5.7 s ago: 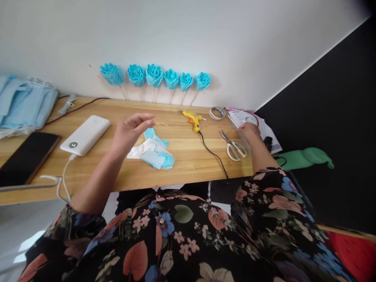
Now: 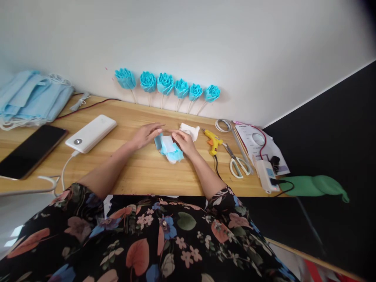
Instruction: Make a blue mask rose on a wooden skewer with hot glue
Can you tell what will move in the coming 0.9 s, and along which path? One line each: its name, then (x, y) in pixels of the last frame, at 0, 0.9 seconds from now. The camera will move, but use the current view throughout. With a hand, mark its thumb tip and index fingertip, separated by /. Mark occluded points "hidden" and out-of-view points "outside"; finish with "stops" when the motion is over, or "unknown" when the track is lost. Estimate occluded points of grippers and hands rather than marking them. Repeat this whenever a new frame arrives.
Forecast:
bunch of blue mask scraps: (170, 149) (148, 110)
thin wooden skewer: (171, 130) (194, 122)
left hand: (163, 129)/(165, 126) (147, 114)/(146, 117)
right hand: (172, 133)/(168, 132) (202, 121)/(195, 123)

